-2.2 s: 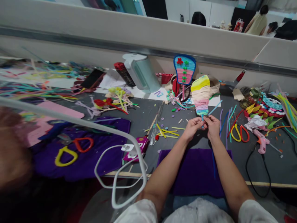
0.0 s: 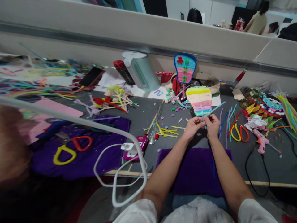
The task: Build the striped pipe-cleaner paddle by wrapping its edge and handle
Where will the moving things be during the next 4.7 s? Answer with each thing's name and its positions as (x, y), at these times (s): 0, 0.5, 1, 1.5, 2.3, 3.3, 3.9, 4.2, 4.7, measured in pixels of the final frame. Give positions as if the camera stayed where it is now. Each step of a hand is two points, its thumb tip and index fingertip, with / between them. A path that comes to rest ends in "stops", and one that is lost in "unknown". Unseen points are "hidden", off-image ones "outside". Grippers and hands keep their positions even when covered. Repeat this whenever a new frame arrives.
pastel striped pipe-cleaner paddle: (200, 101) (197, 97) (201, 95) (202, 96) (199, 98) (203, 98) (202, 95) (199, 99) (202, 97)

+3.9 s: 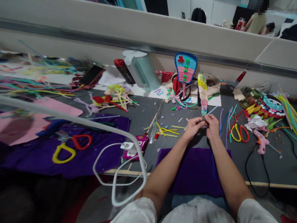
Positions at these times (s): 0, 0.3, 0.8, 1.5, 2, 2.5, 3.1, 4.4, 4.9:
pastel striped pipe-cleaner paddle: (203, 95) (200, 98) (203, 96) (205, 96) (204, 98) (202, 96) (202, 96) (198, 100) (202, 99)

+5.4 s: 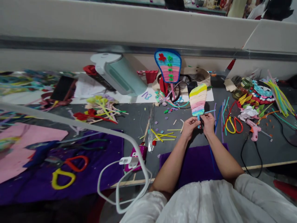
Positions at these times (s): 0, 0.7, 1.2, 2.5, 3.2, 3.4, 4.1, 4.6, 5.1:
pastel striped pipe-cleaner paddle: (198, 100) (193, 98) (194, 97) (187, 99) (181, 105) (180, 106) (166, 111) (169, 106) (177, 106)
light blue pipe cleaner: (208, 112) (206, 116) (206, 117) (206, 116) (201, 116) (199, 116) (193, 117) (194, 120) (199, 121)
left hand: (201, 122)/(198, 121) (199, 121)/(199, 120) (199, 120)/(198, 120) (199, 120)/(200, 118) (192, 118)/(192, 115) (192, 118)/(192, 116) (186, 115)/(184, 114) (189, 115)/(185, 114) (193, 117)/(191, 112)
right hand: (201, 115)/(203, 116) (199, 115)/(202, 116) (199, 116)/(201, 117) (199, 116)/(200, 117) (196, 117)/(197, 117) (196, 117)/(196, 117) (190, 121)/(189, 118) (192, 120)/(190, 120) (198, 116)/(198, 116)

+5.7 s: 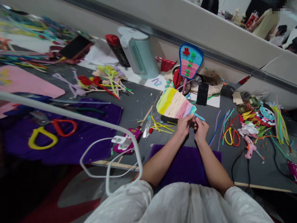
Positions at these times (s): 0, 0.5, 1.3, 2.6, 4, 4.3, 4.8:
pastel striped pipe-cleaner paddle: (174, 105) (175, 102) (182, 103) (179, 101) (181, 101) (180, 102) (177, 101)
light blue pipe cleaner: (199, 117) (196, 119) (202, 123) (199, 119) stops
right hand: (197, 119)/(195, 119) (196, 121)/(194, 119) (200, 120)/(200, 121) (201, 119)/(199, 119) (202, 119)/(200, 120) (201, 118)/(201, 119) (198, 120)/(197, 118)

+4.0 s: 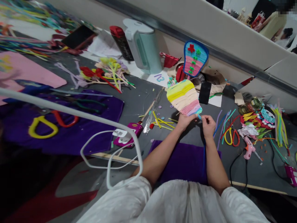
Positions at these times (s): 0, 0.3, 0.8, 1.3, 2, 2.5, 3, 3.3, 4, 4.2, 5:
pastel striped pipe-cleaner paddle: (184, 98) (183, 99) (180, 98) (186, 97) (189, 99) (189, 100) (187, 100) (191, 98) (205, 102) (204, 102) (205, 106)
light blue pipe cleaner: (201, 118) (200, 118) (200, 117) (197, 120) (195, 124) (197, 125) (196, 121) (194, 123) (198, 124) (197, 124) (195, 126)
left hand: (198, 115)/(196, 112) (198, 114)/(196, 112) (197, 113)/(193, 111) (195, 116)/(195, 107) (194, 116)/(195, 111) (194, 116)/(195, 111) (194, 112)/(194, 110) (193, 111)/(195, 110) (201, 124)/(199, 122) (202, 123)/(197, 121) (200, 122)/(197, 121)
right hand: (204, 117)/(202, 118) (203, 116)/(203, 117) (200, 118)/(199, 116) (196, 120)/(197, 122) (195, 122)/(194, 122) (195, 122)/(194, 125) (197, 120)/(195, 121) (194, 121)/(194, 122) (208, 116)/(207, 117) (207, 116)/(205, 116) (202, 118)/(200, 118)

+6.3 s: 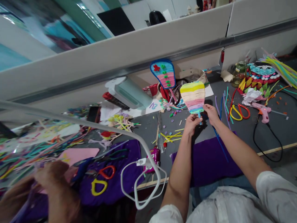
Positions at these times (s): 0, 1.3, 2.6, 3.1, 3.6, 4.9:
pastel striped pipe-cleaner paddle: (194, 98) (184, 101) (208, 95) (206, 96) (207, 96) (198, 118)
light blue pipe cleaner: (200, 119) (195, 119) (218, 115) (216, 115) (215, 116) (208, 137)
dark blue pipe cleaner: (219, 138) (218, 127) (229, 119) (226, 120) (227, 121) (223, 135)
left hand: (203, 119)/(198, 117) (191, 113)/(189, 112) (176, 107)/(178, 107) (189, 124)/(187, 125) (169, 134)/(172, 130) (190, 112)/(191, 108)
right hand: (202, 106)/(203, 109) (212, 102)/(213, 102) (214, 95)/(212, 96) (213, 95)/(210, 95) (213, 96)/(210, 98) (204, 112)/(207, 116)

